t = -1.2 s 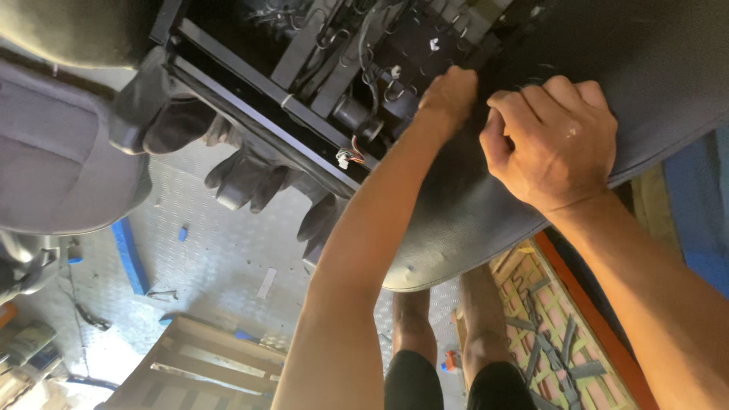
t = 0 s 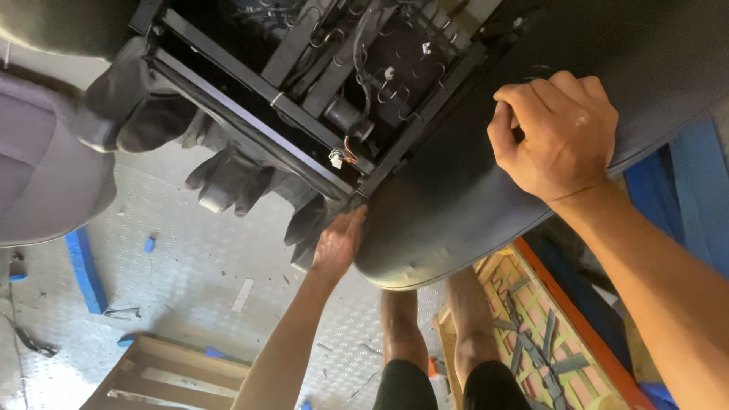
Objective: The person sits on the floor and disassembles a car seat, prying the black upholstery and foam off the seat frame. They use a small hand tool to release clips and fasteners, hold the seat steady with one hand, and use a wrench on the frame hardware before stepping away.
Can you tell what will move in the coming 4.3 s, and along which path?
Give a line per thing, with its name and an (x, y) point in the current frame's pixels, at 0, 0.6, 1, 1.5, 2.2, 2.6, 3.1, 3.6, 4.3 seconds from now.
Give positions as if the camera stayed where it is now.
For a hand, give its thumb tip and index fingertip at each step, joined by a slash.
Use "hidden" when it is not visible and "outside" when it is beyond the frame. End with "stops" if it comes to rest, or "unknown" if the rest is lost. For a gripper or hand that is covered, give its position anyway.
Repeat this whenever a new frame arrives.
small metal wrench: hidden hidden hidden hidden hidden (378, 200) (359, 207) (346, 239) hidden
left hand: (355, 233)/(362, 209) (407, 149)/(411, 127) (436, 129)/(442, 107) (445, 115)/(449, 110) (453, 116)/(440, 111) (393, 197)/(390, 193) (353, 217)/(350, 209) (350, 243)/(345, 234) (424, 133)/(430, 105)

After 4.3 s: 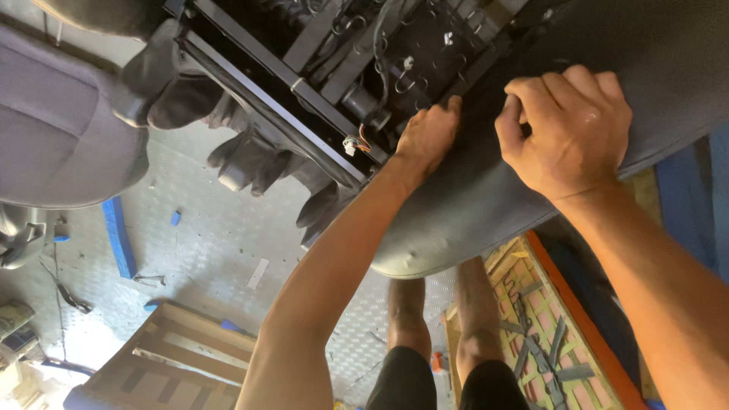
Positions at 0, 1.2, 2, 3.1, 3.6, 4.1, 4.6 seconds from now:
small metal wrench: hidden hidden (396, 183) (312, 331) (270, 351) (253, 354) (131, 368)
left hand: (442, 126)/(451, 98) (457, 125)/(455, 124) (381, 213)/(380, 212) (327, 351)/(326, 345) (278, 378)/(278, 367) (271, 359)/(262, 356) (203, 361)/(196, 363)
right hand: (518, 97)/(519, 101) (527, 102)/(523, 101) (518, 98)/(515, 100) (565, 55)/(568, 58) (438, 221)/(435, 209) (228, 366)/(237, 357) (122, 378)/(129, 358)

